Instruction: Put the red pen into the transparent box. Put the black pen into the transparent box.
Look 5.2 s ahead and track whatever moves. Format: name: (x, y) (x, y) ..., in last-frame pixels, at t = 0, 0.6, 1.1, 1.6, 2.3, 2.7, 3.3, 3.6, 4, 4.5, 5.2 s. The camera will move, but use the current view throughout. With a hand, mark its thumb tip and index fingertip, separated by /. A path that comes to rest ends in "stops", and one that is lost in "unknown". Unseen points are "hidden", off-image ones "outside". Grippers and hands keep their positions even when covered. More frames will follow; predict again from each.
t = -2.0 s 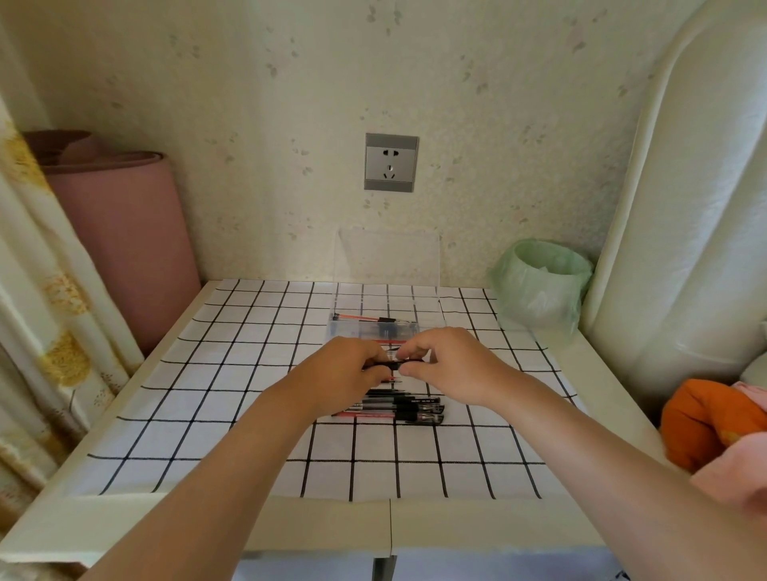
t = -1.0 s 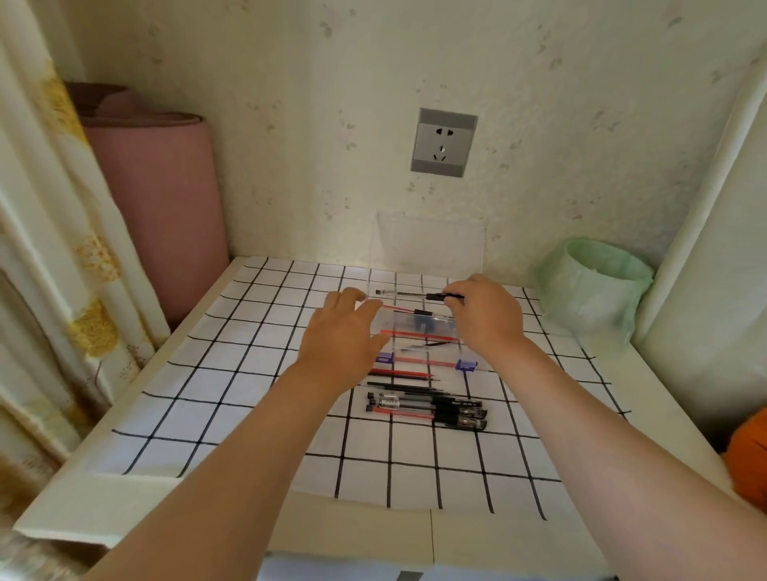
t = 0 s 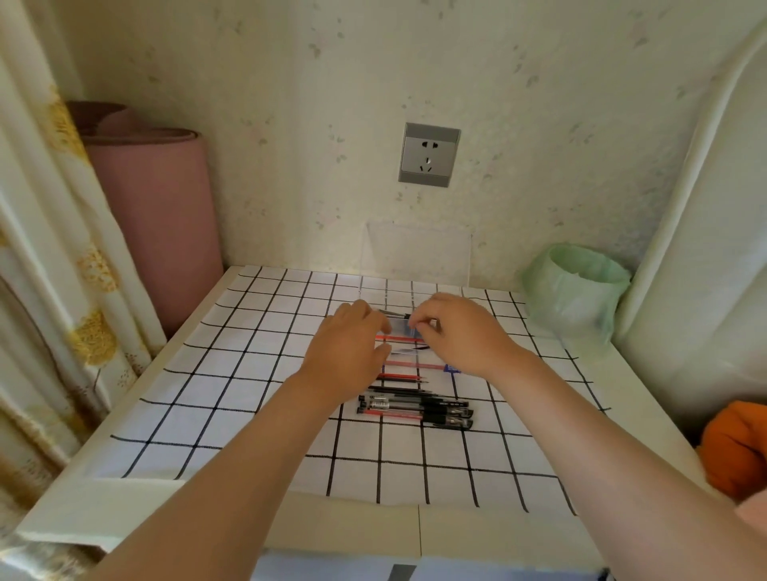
black gel pen with clear barrel: (416, 400) (409, 398) (409, 381) (405, 367) (396, 356) (398, 356) (390, 374) (399, 379) (409, 366) (407, 378) (399, 346)
clear pen cap with black clip: hidden hidden hidden hidden hidden hidden (458, 381) (463, 369) (471, 407) stops
left hand: (390, 341)/(390, 323) (405, 389)/(413, 382) (414, 377)/(418, 374) (419, 370)/(416, 379) (406, 360)/(410, 362) (409, 361)/(414, 362) (392, 376)/(403, 372) (405, 379)/(416, 373) (387, 385)/(406, 360) (382, 374)/(391, 377) (409, 351)/(406, 340)
right hand: (420, 323)/(407, 323) (448, 397)/(442, 396) (445, 366)/(432, 368) (427, 367)/(433, 384) (416, 356)/(417, 368) (421, 357)/(429, 371) (471, 391)/(448, 383) (445, 370)/(433, 365) (440, 367)/(433, 369) (428, 387)/(434, 383) (420, 352)/(428, 343)

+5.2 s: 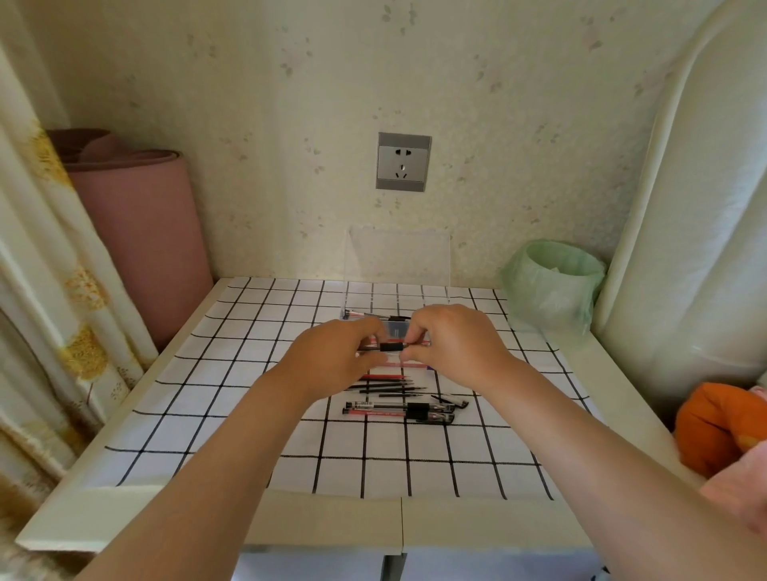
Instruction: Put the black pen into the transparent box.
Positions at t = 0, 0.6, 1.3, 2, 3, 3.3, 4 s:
black gel pen with clear barrel: (380, 347) (380, 367) (380, 385) (371, 380) (367, 371) (370, 378) (353, 346)
black pen refill: (400, 349) (400, 349) (400, 349) (400, 349) (400, 349) (400, 349) (380, 346)
left hand: (388, 352)/(385, 341) (384, 358)/(378, 378) (389, 384)/(377, 406) (385, 390)/(374, 393) (376, 376)/(380, 372) (379, 383)/(382, 376) (355, 343)/(367, 333)
right hand: (398, 352)/(406, 343) (394, 375)/(403, 363) (391, 403)/(400, 392) (399, 388)/(402, 384) (421, 380)/(426, 375) (427, 386)/(430, 384) (410, 341)/(400, 342)

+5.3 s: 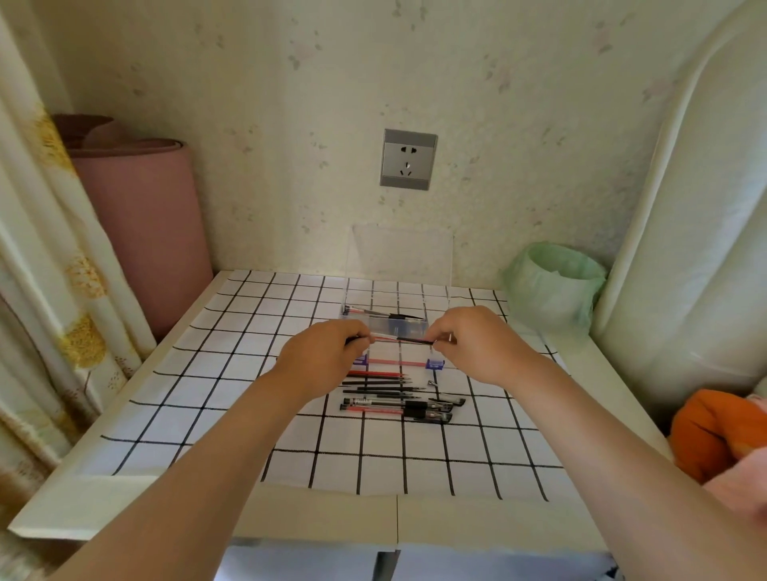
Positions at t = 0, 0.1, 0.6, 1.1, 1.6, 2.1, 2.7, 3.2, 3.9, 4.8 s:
black gel pen with clear barrel: (350, 340) (351, 340) (366, 355) (364, 360) (365, 368) (367, 363) (369, 361) (372, 362) stops
black pen refill: (405, 339) (406, 339) (397, 359) hidden hidden hidden hidden hidden hidden hidden
left hand: (364, 334)/(373, 340) (366, 335)/(376, 340) (385, 359)/(398, 347) (376, 358)/(396, 355) (386, 371)/(396, 375) (385, 366)/(393, 371) (381, 366)/(384, 363) (385, 366)/(388, 365) stops
right hand: (438, 339)/(421, 338) (441, 340)/(424, 340) (409, 360)/(394, 344) (431, 360)/(421, 358) (433, 385)/(426, 383) (405, 370)/(401, 365) (394, 372)/(392, 361) (395, 368)/(398, 354) (394, 372)/(391, 358) (397, 368)/(400, 366)

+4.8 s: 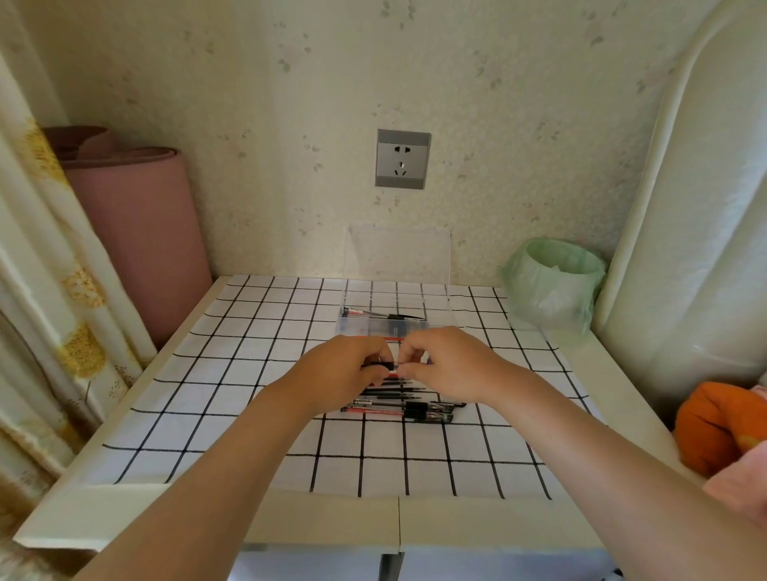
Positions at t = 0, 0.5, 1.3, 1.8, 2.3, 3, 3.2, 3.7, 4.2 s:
black gel pen with clear barrel: (376, 365) (381, 361) (395, 369) (386, 364) (389, 363) (375, 372) (379, 373) (384, 375) (385, 377)
clear pen cap with black clip: (451, 404) (451, 404) (444, 384) (424, 367) (417, 362) hidden hidden hidden hidden
left hand: (386, 367)/(390, 371) (391, 364)/(398, 362) (407, 369)/(410, 367) (399, 364)/(403, 363) (388, 356)/(393, 366) (379, 372)/(389, 370) (374, 366)/(388, 352) (380, 396)/(385, 390) (376, 391)/(384, 392)
right hand: (396, 369)/(398, 367) (402, 362)/(402, 368) (444, 379)/(442, 378) (430, 369)/(423, 365) (406, 359)/(402, 362) (388, 374)/(381, 371) (389, 373)/(383, 369) (404, 368)/(403, 371) (419, 402)/(419, 399)

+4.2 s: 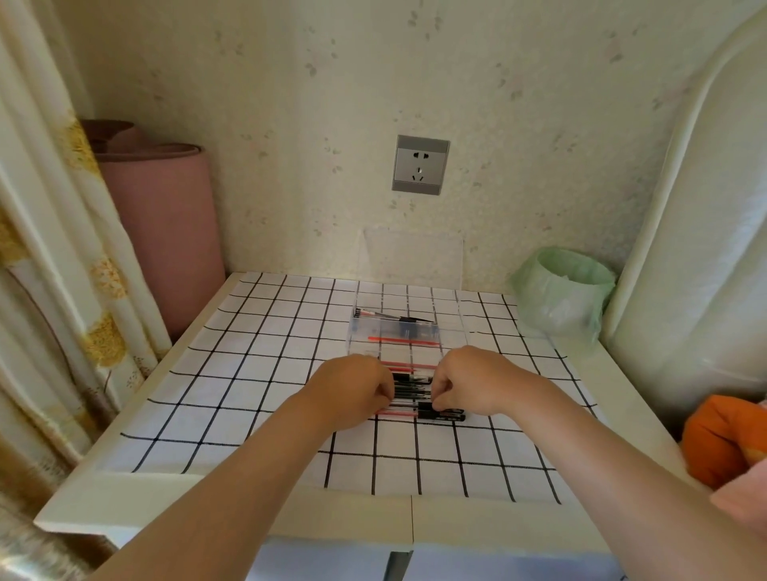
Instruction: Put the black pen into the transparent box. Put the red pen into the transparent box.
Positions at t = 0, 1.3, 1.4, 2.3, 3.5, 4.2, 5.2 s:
clear gel pen with black grip: (407, 405) (384, 364) (375, 362) (392, 371) (389, 366) (390, 367) (370, 361)
clear pen cap with black clip: hidden (416, 366) (432, 369) hidden hidden hidden hidden
left hand: (390, 392)/(397, 392) (387, 362)/(383, 362) (387, 364)/(384, 361) (399, 373)/(403, 366) (400, 365)/(399, 371) (397, 362)/(395, 378) (385, 366)/(392, 356)
right hand: (431, 404)/(431, 401) (409, 368)/(410, 367) (431, 369)/(429, 382) (423, 377)/(415, 379) (413, 370)/(413, 365) (409, 371)/(412, 367) (424, 373)/(426, 374)

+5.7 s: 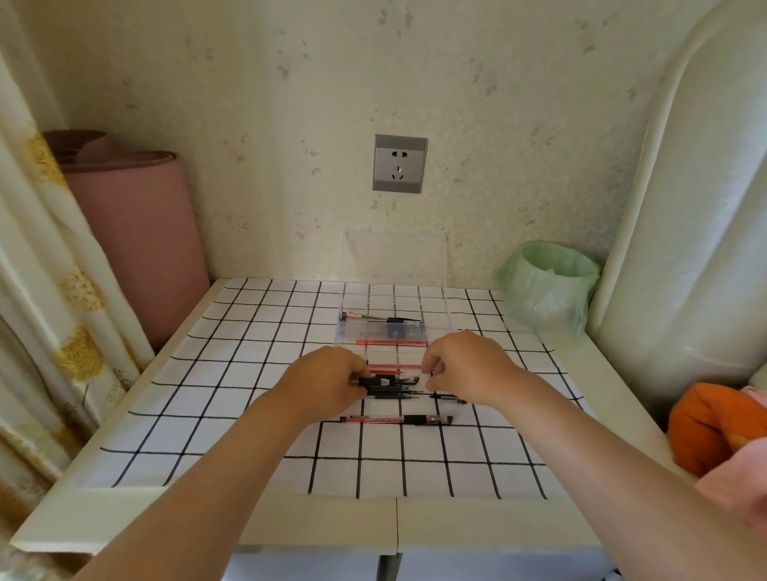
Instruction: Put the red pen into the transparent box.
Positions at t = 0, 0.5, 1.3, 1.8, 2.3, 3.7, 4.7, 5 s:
clear gel pen with black grip: (360, 381) (361, 389) (347, 349) (347, 340) (336, 344) (345, 350) (371, 375) (375, 379)
thin dark pen refill: (389, 388) (382, 410) stops
left hand: (365, 386)/(373, 382) (367, 401)/(374, 384) (348, 349)/(358, 335) (360, 336)/(363, 324) (337, 339)/(350, 336) (353, 350)/(375, 344) (380, 375)/(400, 371) (383, 380)/(404, 375)
right hand: (425, 383)/(421, 370) (419, 375)/(418, 373) (414, 336)/(397, 337) (405, 339)/(406, 345) (417, 334)/(405, 331) (430, 343)/(417, 344) (453, 384)/(443, 383) (449, 387)/(439, 390)

